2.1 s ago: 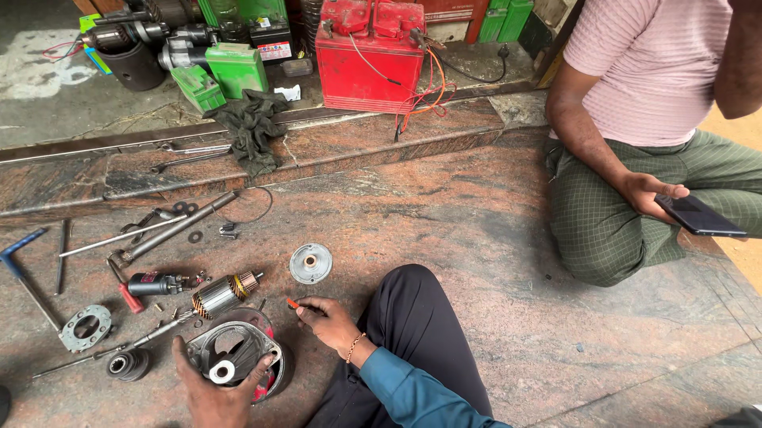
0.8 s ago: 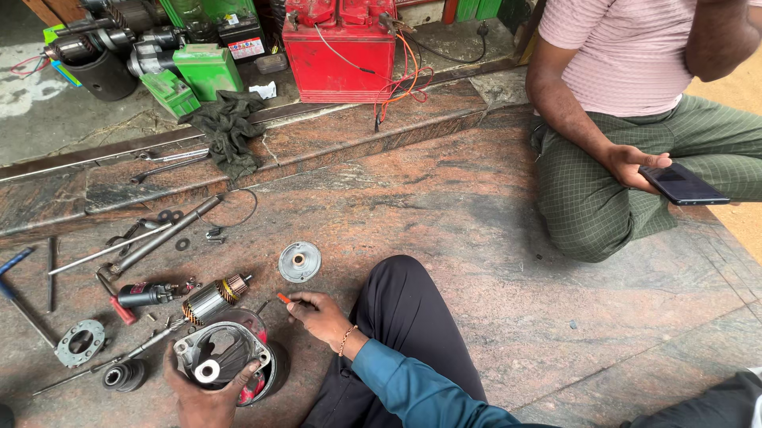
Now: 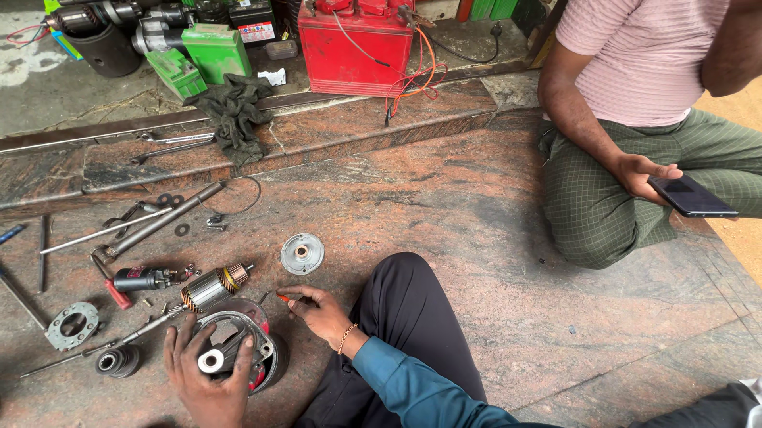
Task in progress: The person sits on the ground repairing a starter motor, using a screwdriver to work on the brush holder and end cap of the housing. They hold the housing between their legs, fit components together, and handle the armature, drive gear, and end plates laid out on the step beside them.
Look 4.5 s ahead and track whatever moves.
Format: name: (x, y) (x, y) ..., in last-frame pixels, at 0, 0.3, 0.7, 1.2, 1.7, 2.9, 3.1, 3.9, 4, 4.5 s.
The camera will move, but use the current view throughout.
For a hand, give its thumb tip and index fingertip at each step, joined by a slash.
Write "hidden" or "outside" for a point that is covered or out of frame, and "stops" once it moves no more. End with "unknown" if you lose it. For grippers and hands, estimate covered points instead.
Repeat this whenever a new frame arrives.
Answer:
metal starter motor drive-end housing: (231, 346) (235, 347) (237, 347) (242, 349) (256, 339) (259, 338) (258, 336) (257, 342) (252, 346) (221, 350)
small orange scraping blade: (287, 298) (287, 303) (283, 305) (277, 316) (299, 328) (294, 314) (297, 320) (289, 316) (280, 320) (291, 322)
left hand: (250, 341)/(208, 328) (242, 334)/(198, 322) (250, 326)/(196, 327) (251, 327)/(222, 317) (262, 325)/(237, 310) (267, 318)/(247, 310) (266, 316)/(246, 310) (261, 322)/(245, 314) (255, 325)/(238, 317) (221, 330)/(215, 326)
right hand: (288, 305)/(277, 294) (290, 306)/(279, 296) (286, 311)/(276, 299) (280, 323)/(281, 320) (307, 333)/(312, 336) (302, 321)/(310, 322) (306, 325)/(314, 326) (298, 320)/(298, 313) (289, 326)/(289, 318) (250, 341)/(248, 326)

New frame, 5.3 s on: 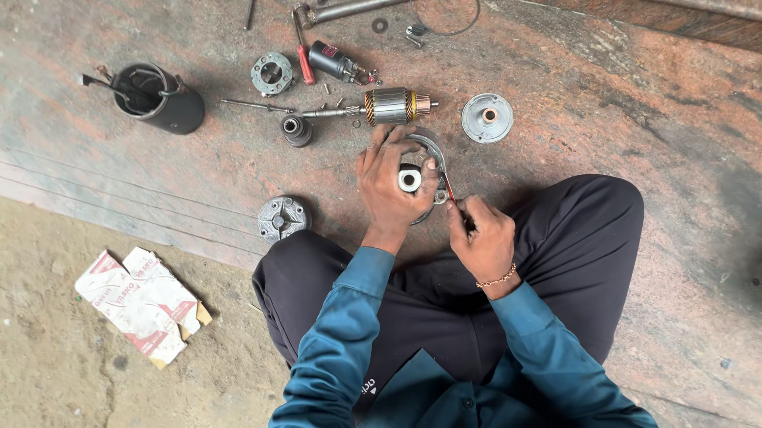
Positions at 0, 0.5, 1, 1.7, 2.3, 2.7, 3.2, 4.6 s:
right hand: (450, 203)/(462, 213) (459, 195)/(467, 184) (460, 199)/(452, 177) (455, 199)/(451, 178) (455, 199)/(452, 175) stops

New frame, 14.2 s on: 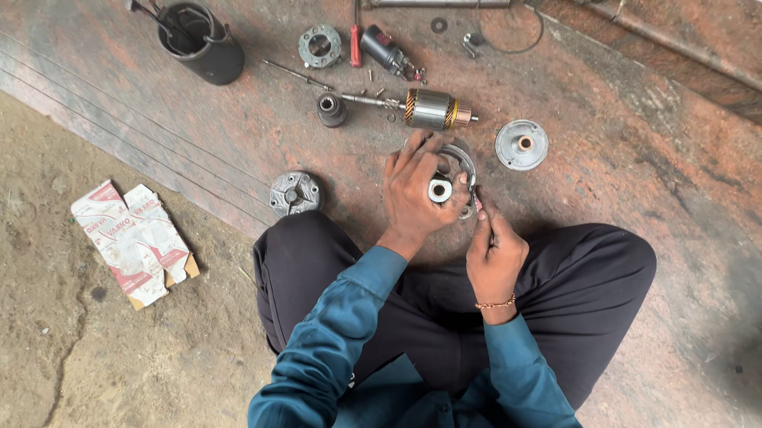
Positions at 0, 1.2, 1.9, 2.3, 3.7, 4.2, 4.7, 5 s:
metal starter motor drive-end housing: (444, 185) (420, 179) (388, 164) (388, 157) (445, 192) stops
small orange scraping blade: (479, 206) (449, 184) (450, 175) (439, 162) (489, 222) (491, 215) (497, 210) (495, 197)
left hand: (465, 173)/(443, 175) (435, 161)/(421, 142) (396, 149)/(383, 140) (395, 138)/(391, 112) (467, 176)/(475, 150) (469, 179)/(478, 156) (466, 176)/(475, 152) (463, 175)/(472, 152)
right hand: (485, 208)/(484, 185) (453, 194)/(454, 179) (453, 190)/(446, 164) (446, 175)/(441, 157) (478, 210)/(480, 180) (485, 208)/(485, 180) (487, 204)/(489, 178) (490, 204)/(499, 178)

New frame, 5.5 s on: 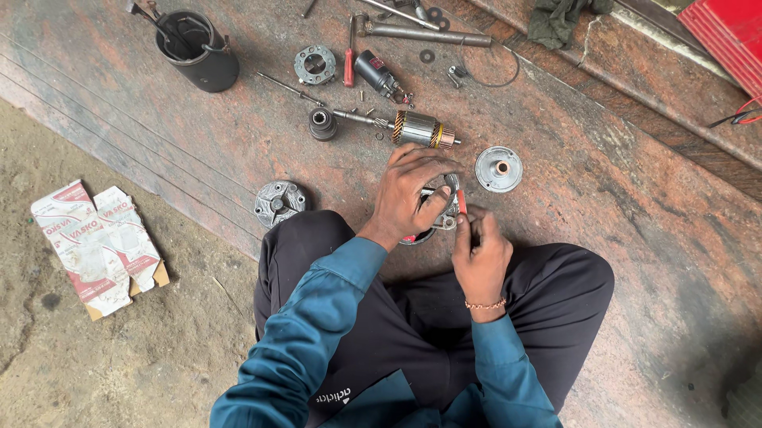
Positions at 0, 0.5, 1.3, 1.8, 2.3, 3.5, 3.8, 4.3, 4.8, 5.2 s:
small orange scraping blade: (462, 204) (491, 216) (458, 214) (459, 210) (460, 210) (479, 224) (469, 214) (464, 215) stops
left hand: (447, 195)/(456, 170) (450, 195)/(455, 169) (442, 194)/(450, 172) (447, 195)/(450, 178) stops
right hand: (462, 217)/(468, 210) (495, 215)/(487, 218) (458, 228)/(463, 209) (458, 217)/(462, 195) (461, 215)/(464, 200) (475, 219)/(471, 222) (459, 224)/(471, 198) (456, 226)/(467, 205) stops

